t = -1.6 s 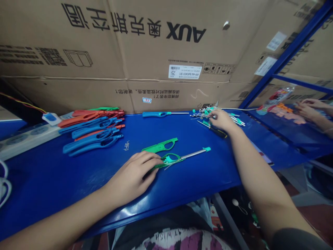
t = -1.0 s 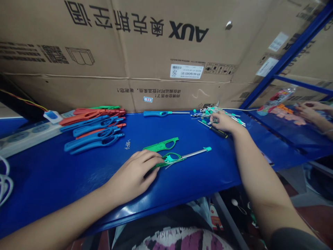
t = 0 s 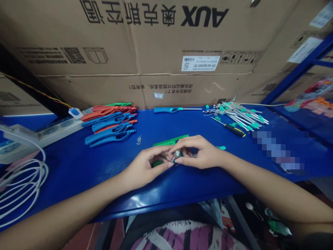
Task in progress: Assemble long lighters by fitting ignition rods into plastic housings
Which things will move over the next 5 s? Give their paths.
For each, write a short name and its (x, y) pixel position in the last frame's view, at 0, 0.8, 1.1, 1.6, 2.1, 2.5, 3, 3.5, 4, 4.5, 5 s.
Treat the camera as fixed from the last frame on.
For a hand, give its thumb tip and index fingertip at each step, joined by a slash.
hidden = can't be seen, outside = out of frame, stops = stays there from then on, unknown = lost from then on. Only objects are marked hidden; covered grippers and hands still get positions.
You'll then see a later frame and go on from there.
small clear lighter fuel tank: (175, 156) (169, 158) (168, 151) (167, 148) (168, 151) (168, 153) (167, 155) (167, 155) (169, 155) stops
left hand: (174, 165)/(177, 151) (173, 164)/(173, 162) (171, 158)/(168, 155) (171, 155)/(168, 153) (170, 157)/(169, 152) (169, 158)/(169, 155) (169, 159)/(169, 156) (169, 159)/(170, 156) (170, 158)/(171, 155) stops
right hand: (177, 162)/(170, 154) (175, 155)/(169, 153) (180, 166)/(179, 164) (183, 163)/(180, 165) (177, 151)/(180, 148) (177, 151)/(178, 153) (177, 150)/(180, 151) (177, 150)/(179, 152) (176, 150)/(179, 152) stops

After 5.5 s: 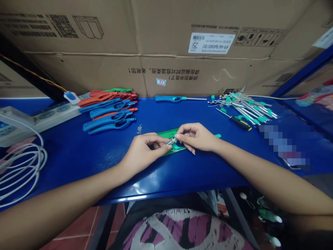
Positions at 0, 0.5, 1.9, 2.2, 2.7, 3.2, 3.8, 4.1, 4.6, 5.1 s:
small clear lighter fuel tank: (171, 142) (171, 144) (163, 149) (166, 150) (167, 150) (166, 150) (168, 149) stops
left hand: (171, 147)/(171, 144) (173, 148)/(174, 145) (165, 156)/(165, 151) (164, 152)/(166, 152) (165, 152)/(167, 153) (165, 153)/(168, 151) (165, 152)/(167, 152) (165, 152)/(167, 154) (162, 152)/(168, 151) (168, 152)/(172, 147)
right hand: (175, 137)/(178, 139) (176, 139)/(179, 141) (177, 132)/(177, 136) (176, 133)/(176, 137) (182, 154)/(171, 150) (182, 156)/(172, 152) (182, 150)/(183, 148) (186, 147)/(184, 149) stops

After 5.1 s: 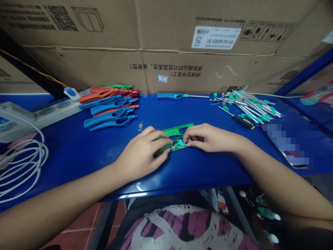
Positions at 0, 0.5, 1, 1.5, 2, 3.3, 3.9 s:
green lighter cover half: (173, 131) (173, 131) (174, 131) (175, 130) (175, 142) (176, 144) (174, 139)
left hand: (169, 150)/(174, 145) (170, 152)/(180, 147) (170, 151)/(181, 146) (164, 137)/(170, 130) (168, 148)/(172, 140) (170, 152)/(173, 143) (169, 145)/(171, 141)
right hand: (188, 144)/(186, 146) (190, 144)/(187, 146) (191, 131)/(186, 130) (187, 126)/(187, 125) (185, 146)/(180, 136) (184, 149)/(181, 139) (183, 144)/(185, 141)

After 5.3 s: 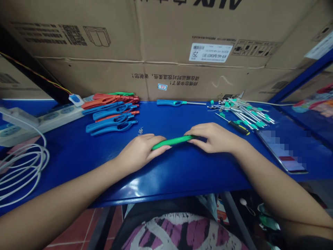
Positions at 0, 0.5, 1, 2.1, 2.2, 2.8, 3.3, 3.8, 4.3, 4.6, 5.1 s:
green lighter housing half with metal rod: (172, 142) (170, 140) (169, 138) (174, 145) (175, 146) (178, 147) (175, 149) (175, 150) (175, 149) stops
green lighter cover half: (172, 141) (170, 138) (169, 137) (174, 143) (175, 145) (178, 145) (176, 146) (175, 148) (175, 146) stops
black and yellow screwdriver: (237, 127) (237, 127) (237, 127) (237, 127) (237, 127) (200, 127) (170, 126) (162, 129) (165, 127) (172, 122) (178, 125)
small teal rod collar: hidden hidden (198, 128) (192, 141) (191, 142) (198, 141) hidden hidden hidden hidden hidden
tiny silver screw: hidden hidden hidden hidden hidden hidden hidden (140, 130) (142, 125) (146, 116) (151, 120)
left hand: (169, 149)/(167, 144) (167, 146)/(169, 139) (166, 144)/(169, 138) (169, 151)/(171, 143) (170, 151)/(173, 141) (166, 152)/(171, 141) (167, 154)/(172, 144) (168, 156)/(173, 146) (169, 155)/(174, 143) (163, 135)/(167, 130) (150, 118)/(154, 117)
right hand: (189, 141)/(184, 139) (193, 137)/(188, 124) (197, 132)/(195, 130) (185, 143)/(186, 143) (189, 144)/(191, 144) unknown

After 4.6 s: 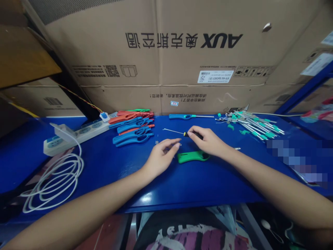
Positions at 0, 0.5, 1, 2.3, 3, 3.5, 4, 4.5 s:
black and yellow screwdriver: (188, 134) (194, 136) (201, 125) (206, 138) (194, 131) (196, 128) (196, 132) (194, 137)
tiny silver screw: (164, 129) (169, 133) (174, 117) (189, 166) (186, 158) (187, 150) (185, 152) (185, 154)
left hand: (180, 145)/(182, 140) (170, 131)/(172, 129) (177, 138)/(174, 140) (189, 169)/(189, 169) (187, 161)/(185, 163) (187, 162)/(186, 148) (183, 162)/(186, 154) (183, 162)/(186, 156)
right hand: (188, 134)/(187, 138) (193, 136)/(192, 140) (201, 127)/(202, 124) (195, 143)/(195, 130) (186, 137)/(184, 114) (191, 135)/(191, 113) (191, 138)/(192, 116) (188, 145)/(188, 123)

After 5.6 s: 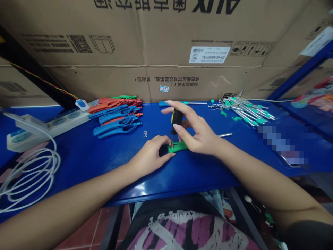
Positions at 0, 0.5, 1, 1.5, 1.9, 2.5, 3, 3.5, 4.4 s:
black and yellow screwdriver: (176, 123) (182, 123) (176, 124) (182, 124) (183, 125) (184, 123) (176, 126) stops
right hand: (175, 130)/(167, 106) (174, 129)/(172, 108) (181, 124)/(169, 108) (175, 127)/(172, 111) (179, 124)/(173, 110) (178, 121)/(173, 108) (181, 122)/(168, 109) stops

